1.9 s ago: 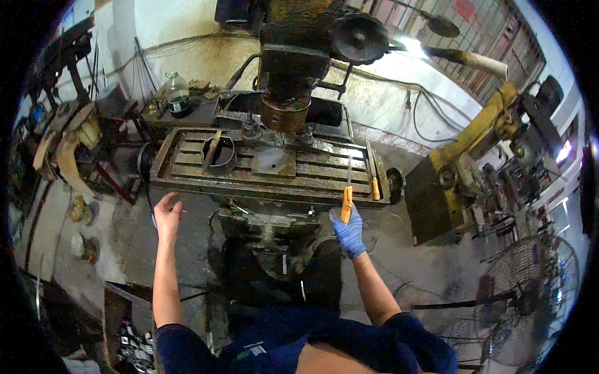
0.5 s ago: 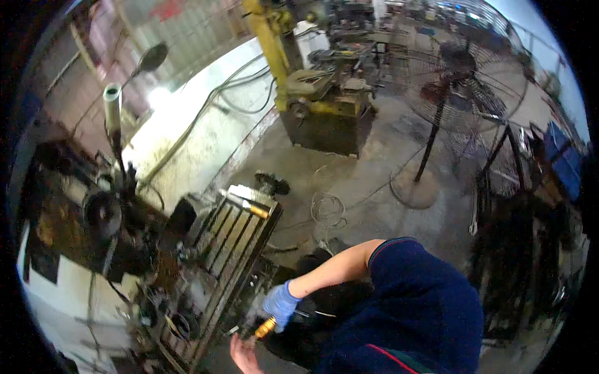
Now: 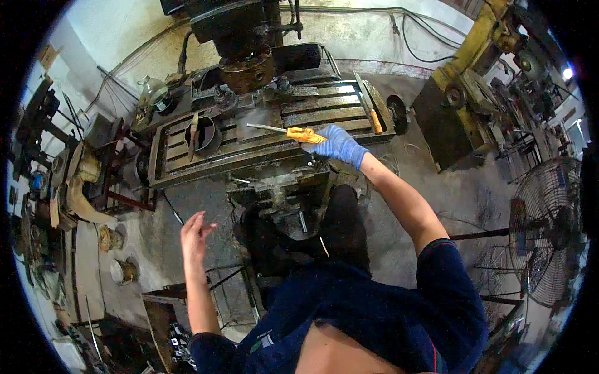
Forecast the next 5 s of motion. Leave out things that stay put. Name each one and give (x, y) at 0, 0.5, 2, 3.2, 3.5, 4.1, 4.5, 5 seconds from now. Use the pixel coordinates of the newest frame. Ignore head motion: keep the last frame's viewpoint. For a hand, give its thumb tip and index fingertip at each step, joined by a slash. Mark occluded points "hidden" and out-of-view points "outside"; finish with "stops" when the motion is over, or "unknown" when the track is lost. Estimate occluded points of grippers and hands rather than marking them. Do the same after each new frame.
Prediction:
yellow air blow gun: (302, 136) (317, 161) stops
small shiny metal block: (203, 227) (142, 310) hidden hidden hidden hidden hidden hidden
small shiny metal block: hidden hidden hidden hidden (137, 278) (251, 114) (256, 106) (251, 103)
left hand: (198, 218)/(203, 214) (144, 309)/(138, 304) (184, 318)/(173, 317) (148, 322)/(153, 326) (132, 280)/(132, 275) (253, 119)/(251, 113) (259, 112)/(257, 106) (258, 108)/(247, 107)
right hand: (303, 151)/(310, 149) (326, 162)/(335, 157) (330, 189)/(335, 183) (328, 184)/(337, 179) (319, 173)/(324, 169) (378, 192)/(377, 191) (384, 187)/(383, 184) (432, 61)/(432, 50)

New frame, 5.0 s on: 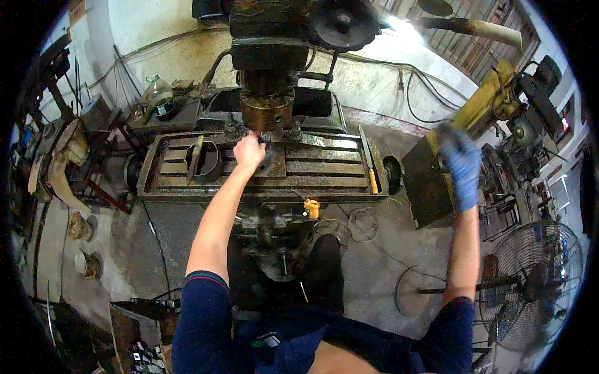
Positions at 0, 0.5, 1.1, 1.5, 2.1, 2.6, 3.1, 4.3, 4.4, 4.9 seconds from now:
long machine feed lever with pipe handle: (475, 29) (463, 90) (433, 110) (422, 116) (413, 120) (419, 122) (436, 105) (475, 46) stops
small shiny metal block: hidden hidden hidden hidden hidden hidden hidden (105, 299) (118, 271) (162, 255)
left hand: (264, 145)/(253, 140) (262, 145)/(252, 145) (260, 147)/(250, 139) (225, 190)/(224, 175) (131, 247)/(126, 239) (116, 289)/(109, 278) (130, 352)/(123, 350) (96, 300)/(100, 295) (111, 270)/(116, 269) (156, 245)/(157, 242)
right hand: (444, 139)/(446, 128) (514, 121)/(496, 103) (481, 152)/(460, 141) (468, 162)/(444, 153) (451, 170)/(429, 156) (431, 151)/(429, 143) (465, 142)/(464, 124) (396, 184)/(390, 177) (343, 209)/(343, 204) (294, 214)/(306, 205)

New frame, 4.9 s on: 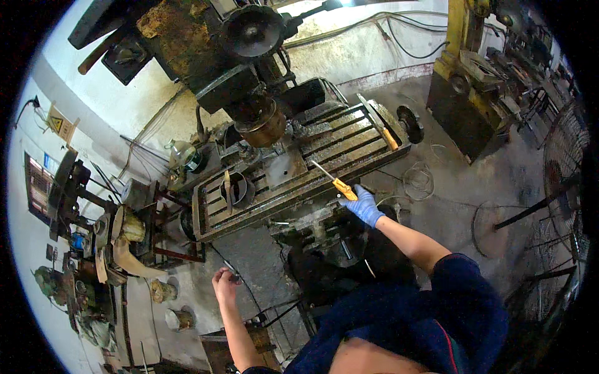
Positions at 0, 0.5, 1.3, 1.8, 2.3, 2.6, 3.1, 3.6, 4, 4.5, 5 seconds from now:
yellow air blow gun: (343, 189) (315, 170) (345, 228) (338, 180) (347, 189) stops
long machine feed lever with pipe handle: outside outside outside outside outside outside outside (364, 49) (358, 53) (358, 44) (360, 44)
small shiny metal block: (234, 278) (239, 280) (296, 233) (284, 169) (280, 160) (281, 150) stops
left hand: (226, 271)/(226, 269) (233, 276)/(232, 270) (290, 230)/(293, 220) (278, 178)/(282, 166) (281, 165)/(278, 156) (285, 155)/(281, 150) (283, 152)/(270, 150) (284, 151)/(274, 152) (263, 169)/(251, 162) (232, 205)/(224, 193) (228, 207)/(225, 199)
right hand: (339, 198)/(348, 186) (325, 183)/(337, 175) (355, 242)/(371, 228) (338, 191)/(342, 185) (389, 192)/(392, 189) (401, 191)/(402, 187) outside (427, 63)/(417, 68) (435, 67)/(417, 65) (436, 51)/(416, 50) (438, 55)/(416, 50)

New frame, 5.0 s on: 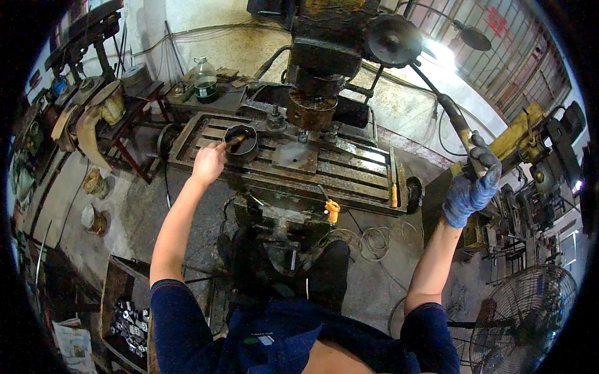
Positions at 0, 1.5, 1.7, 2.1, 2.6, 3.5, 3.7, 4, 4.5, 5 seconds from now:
long machine feed lever with pipe handle: (459, 122) (453, 128) (454, 129) (447, 135) (439, 140) (465, 145) (469, 135) (480, 123) (490, 106) (502, 83)
wooden-handled oil brush: (232, 143) (287, 139) (291, 141) (286, 144) (235, 134) (237, 140) stops
left hand: (221, 152)/(224, 143) (283, 136)/(283, 136) (285, 141)/(286, 141) (274, 147)/(276, 146) (228, 149)/(226, 138) (98, 260)/(93, 258) (105, 296)/(103, 298) (117, 304)/(114, 310) (118, 307)/(115, 308) (85, 284)/(89, 278)
right hand: (494, 170)/(480, 155) (484, 171)/(471, 164) (487, 176)/(470, 170) (475, 184)/(460, 170) (462, 185)/(447, 187) (480, 174)/(477, 162) (479, 162)/(489, 154) (490, 140)/(500, 134) (512, 137)/(520, 125) (361, 215)/(359, 214)

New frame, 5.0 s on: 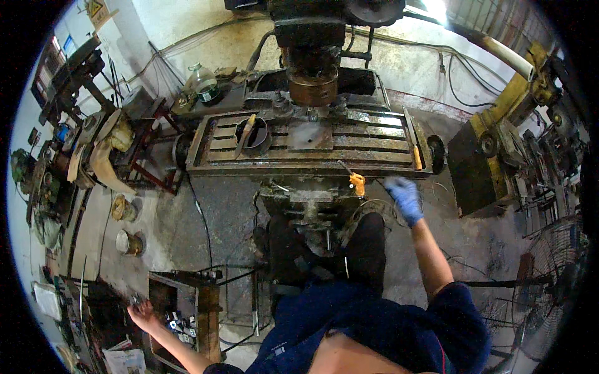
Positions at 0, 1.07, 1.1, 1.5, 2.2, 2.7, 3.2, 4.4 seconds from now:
yellow air blow gun: (358, 183) (335, 137) (333, 136) (341, 209) (358, 180) stops
long machine feed lever with pipe handle: (494, 49) (494, 49) (494, 49) (494, 49) (494, 49) (494, 49) (492, 13) (466, 81)
small shiny metal block: (136, 302) (194, 204) (196, 204) (284, 181) (307, 130) (312, 115) stops
left hand: (129, 305)/(132, 299) (177, 203)/(181, 203) (182, 203)/(185, 202) (282, 174)/(279, 177) (306, 136)/(301, 131) (312, 122)/(305, 116) (313, 120)/(303, 117) (308, 120)/(299, 119)
right hand: (387, 183)/(385, 182) (335, 155)/(347, 153) (333, 151)/(346, 149) (346, 224)/(362, 217) (352, 187)/(360, 181) (397, 197)/(401, 187) unknown

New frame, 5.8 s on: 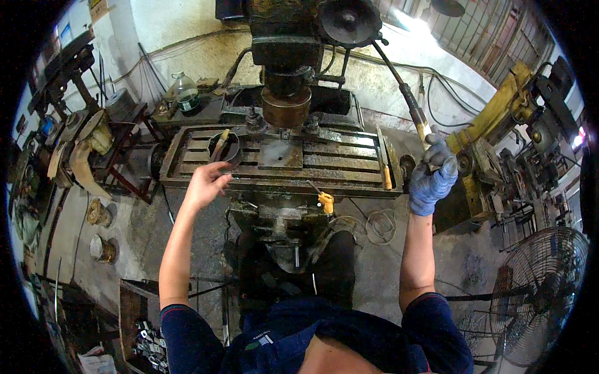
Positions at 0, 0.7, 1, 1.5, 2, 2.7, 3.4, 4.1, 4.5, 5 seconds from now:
yellow air blow gun: (326, 202) (326, 202) (326, 202) (326, 202) (326, 202) (344, 193) (305, 178) (291, 257) (328, 197) (323, 197)
long machine feed lever with pipe handle: (418, 119) (446, 111) (454, 95) (472, 81) (471, 55) (471, 55) (471, 55) (471, 55) hidden hidden
small shiny metal block: hidden hidden hidden hidden hidden (140, 237) (177, 246) (246, 235) (238, 241) (242, 235)
left hand: (229, 176)/(229, 165) (118, 313)/(112, 304) (141, 336)/(137, 335) (140, 324)/(138, 328) (141, 327)/(133, 326) (133, 236)/(135, 229) (169, 237)/(172, 239) (245, 222)/(248, 229) (236, 231)/(234, 235) (239, 231)/(235, 231)
right hand: (450, 160)/(433, 164) (474, 134)/(472, 122) (479, 117)/(481, 105) (501, 109)/(510, 99) (349, 206)/(350, 203) (331, 201)/(345, 187) (309, 191)/(321, 191) (294, 270)/(305, 261) (324, 214)/(332, 208) (321, 205)/(332, 204)

